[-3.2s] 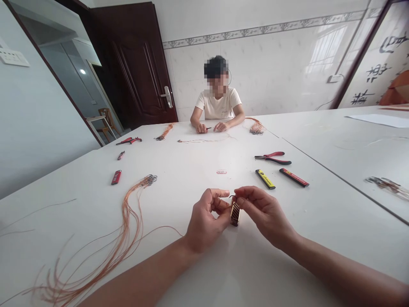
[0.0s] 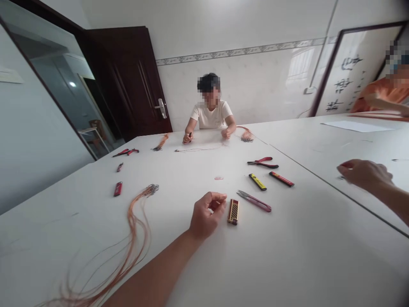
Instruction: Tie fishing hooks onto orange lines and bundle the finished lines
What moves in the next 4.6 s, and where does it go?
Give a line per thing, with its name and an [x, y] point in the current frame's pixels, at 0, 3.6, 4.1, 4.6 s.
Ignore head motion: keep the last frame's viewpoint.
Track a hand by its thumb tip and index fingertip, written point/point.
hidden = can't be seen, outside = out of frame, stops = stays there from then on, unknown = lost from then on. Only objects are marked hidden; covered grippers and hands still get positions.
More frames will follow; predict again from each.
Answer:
left hand: [225, 204]/[226, 198] [151, 185]/[149, 182] [147, 186]/[145, 183] [144, 190]/[141, 188]

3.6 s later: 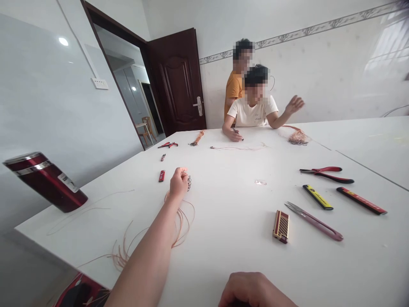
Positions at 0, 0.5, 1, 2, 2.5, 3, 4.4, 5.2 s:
fishing hook with orange line: hidden hidden [183, 182] [202, 155] [269, 197] [272, 206] [268, 213] [257, 205]
left hand: [189, 174]/[187, 170] [185, 174]/[184, 171] [182, 178]/[179, 175] [202, 159]/[199, 151] [265, 204]/[257, 191] [268, 215]/[262, 204] [267, 218]/[260, 201] [258, 211]/[248, 196]

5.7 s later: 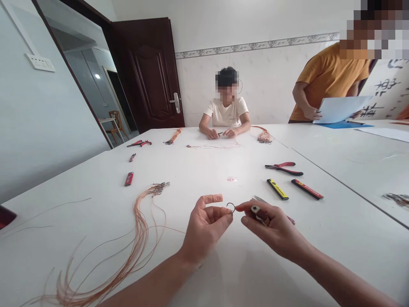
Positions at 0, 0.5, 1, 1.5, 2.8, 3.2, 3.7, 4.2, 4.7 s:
gold and dark red lighter: [259, 215] [259, 218] [258, 219] [256, 222] [250, 226] [254, 211] [255, 216] stops
fishing hook with orange line: [230, 208] [236, 213] [238, 212] [236, 216] [231, 209] [232, 208] [237, 212] stops
left hand: [230, 213]/[221, 200] [238, 218]/[227, 204] [235, 219]/[228, 205] [234, 224]/[228, 208] [229, 215]/[222, 199] [231, 213]/[224, 200] [235, 219]/[228, 207] [233, 217]/[226, 205] [232, 215]/[224, 205]
right hand: [247, 217]/[239, 213] [240, 220]/[239, 225] [241, 221]/[244, 228] [240, 223]/[245, 232] [245, 209]/[245, 237] [245, 209]/[238, 221] [240, 218]/[244, 227] [240, 216]/[246, 226] [239, 215]/[241, 227]

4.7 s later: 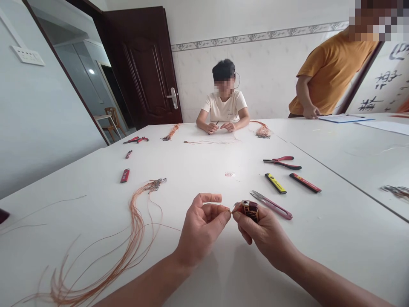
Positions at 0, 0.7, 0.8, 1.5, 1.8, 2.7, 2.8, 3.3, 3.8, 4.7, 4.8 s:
gold and dark red lighter: [249, 211] [249, 211] [249, 212] [267, 195] [284, 63] [246, 218] stops
fishing hook with orange line: [233, 210] [232, 209] [232, 209] [229, 202] [225, 199] [228, 203] [230, 204] [233, 207] stops
left hand: [228, 211]/[220, 201] [228, 210]/[220, 200] [228, 210]/[220, 200] [224, 207]/[217, 197] [220, 203]/[215, 195] [224, 207]/[218, 201] [225, 207]/[219, 202] [227, 211]/[221, 203] stops
right hand: [235, 211]/[237, 222] [234, 211]/[240, 226] [234, 210]/[240, 226] [249, 189]/[253, 200] [271, 82]/[268, 90] [243, 202]/[239, 228] [241, 204]/[240, 229] [242, 208]/[242, 230] stops

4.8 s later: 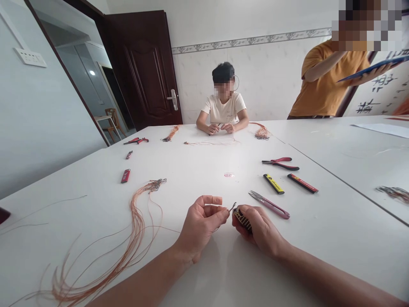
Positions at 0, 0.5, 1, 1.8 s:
right hand: [241, 208]/[239, 229] [241, 208]/[239, 229] [240, 207]/[240, 229] [238, 224]/[237, 217]

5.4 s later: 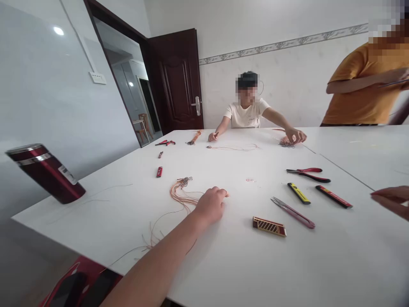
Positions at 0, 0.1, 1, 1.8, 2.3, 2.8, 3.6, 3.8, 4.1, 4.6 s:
fishing hook with orange line: hidden hidden hidden [183, 177] [203, 164] [256, 201] [257, 207] [258, 207] [253, 204] [246, 197]
bundle of orange lines with hooks: [187, 203] [186, 204] [174, 212] stops
left hand: [223, 204]/[231, 197] [219, 208]/[228, 202] [182, 175]/[182, 173] [183, 176]/[182, 174] [202, 171]/[199, 161] [254, 208]/[254, 196] [255, 212]/[249, 200] [255, 213]/[249, 202] [250, 209]/[243, 197] [244, 203]/[237, 193]

